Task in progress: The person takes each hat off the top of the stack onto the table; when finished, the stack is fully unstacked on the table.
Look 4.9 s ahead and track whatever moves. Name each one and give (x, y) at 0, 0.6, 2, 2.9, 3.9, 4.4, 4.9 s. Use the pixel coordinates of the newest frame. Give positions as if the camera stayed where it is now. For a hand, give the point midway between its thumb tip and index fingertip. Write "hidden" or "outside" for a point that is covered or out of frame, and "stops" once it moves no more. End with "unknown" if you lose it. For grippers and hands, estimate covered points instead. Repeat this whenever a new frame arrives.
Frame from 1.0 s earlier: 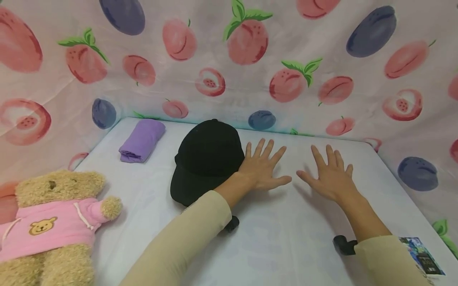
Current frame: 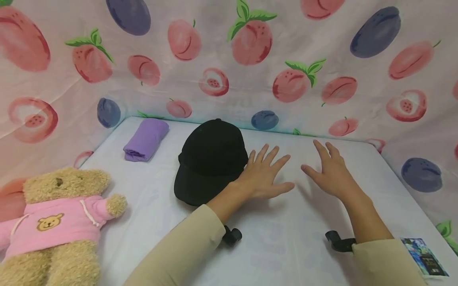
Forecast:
left hand: (292, 168) (290, 160) (263, 150) (230, 139) (192, 147) (194, 154) (195, 154)
right hand: (309, 153) (302, 148) (274, 143) (248, 149) (241, 155) stops

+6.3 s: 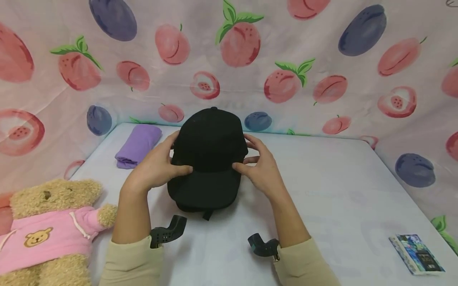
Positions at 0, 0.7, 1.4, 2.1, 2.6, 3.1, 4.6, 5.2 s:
plain black baseball cap: (208, 157) (219, 154) (231, 149) (248, 144) (256, 143) (265, 146) (283, 159) (288, 161)
left hand: (190, 148) (197, 144) (209, 140) (223, 137) (232, 138) (240, 141) (262, 152) (267, 153)
right hand: (240, 149) (249, 145) (260, 141) (277, 135) (285, 134) (293, 137) (311, 150) (316, 153)

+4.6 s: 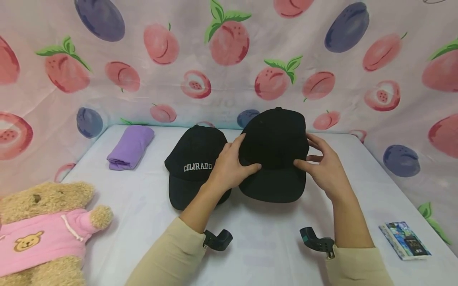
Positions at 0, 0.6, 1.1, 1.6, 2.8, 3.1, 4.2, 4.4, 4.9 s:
plain black baseball cap: (274, 155) (279, 157) (282, 159) (287, 160) (300, 162) (305, 162) (313, 159) stops
left hand: (254, 148) (259, 150) (262, 152) (268, 154) (279, 157) (284, 159) (294, 158) stops
right hand: (301, 145) (306, 148) (308, 149) (309, 152) (320, 157) (325, 156) (327, 153) stops

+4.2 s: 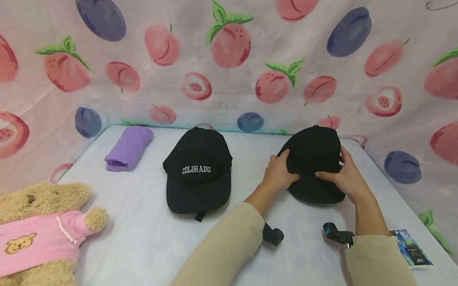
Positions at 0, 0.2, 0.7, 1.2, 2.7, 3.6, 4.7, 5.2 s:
plain black baseball cap: (313, 164) (314, 164) (316, 164) (318, 165) (327, 159) (333, 155) (339, 153) (342, 152)
left hand: (294, 162) (295, 161) (297, 162) (299, 166) (287, 174) (285, 178) (277, 183) (267, 183)
right hand: (328, 157) (328, 157) (331, 157) (334, 159) (345, 155) (352, 154) (357, 155) (359, 155)

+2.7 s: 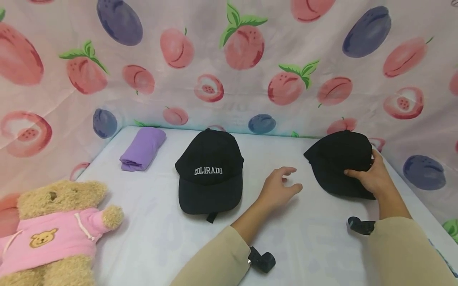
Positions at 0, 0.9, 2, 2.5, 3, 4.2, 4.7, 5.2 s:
plain black baseball cap: (342, 163) (348, 158) (353, 156) (356, 155) (357, 154) (359, 156) stops
left hand: (299, 177) (298, 181) (290, 185) (279, 186) (275, 183) (245, 170) (231, 164) (216, 154)
right hand: (361, 159) (369, 157) (374, 159) (377, 159) (376, 163) (366, 168) (367, 168) (364, 163)

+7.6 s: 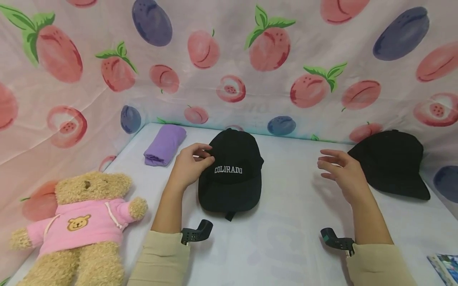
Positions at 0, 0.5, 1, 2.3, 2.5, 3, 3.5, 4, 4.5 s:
black COLORADO baseball cap: (230, 170) (230, 170) (230, 170) (229, 170) (230, 169) (231, 166) (233, 163) (238, 159) (243, 157)
left hand: (214, 154) (211, 160) (210, 159) (213, 163) (213, 163) (213, 159) (214, 154) (218, 151) (223, 148)
right hand: (320, 155) (307, 155) (290, 156) (257, 166) (258, 166) (259, 164) (261, 160) (265, 156) (272, 152)

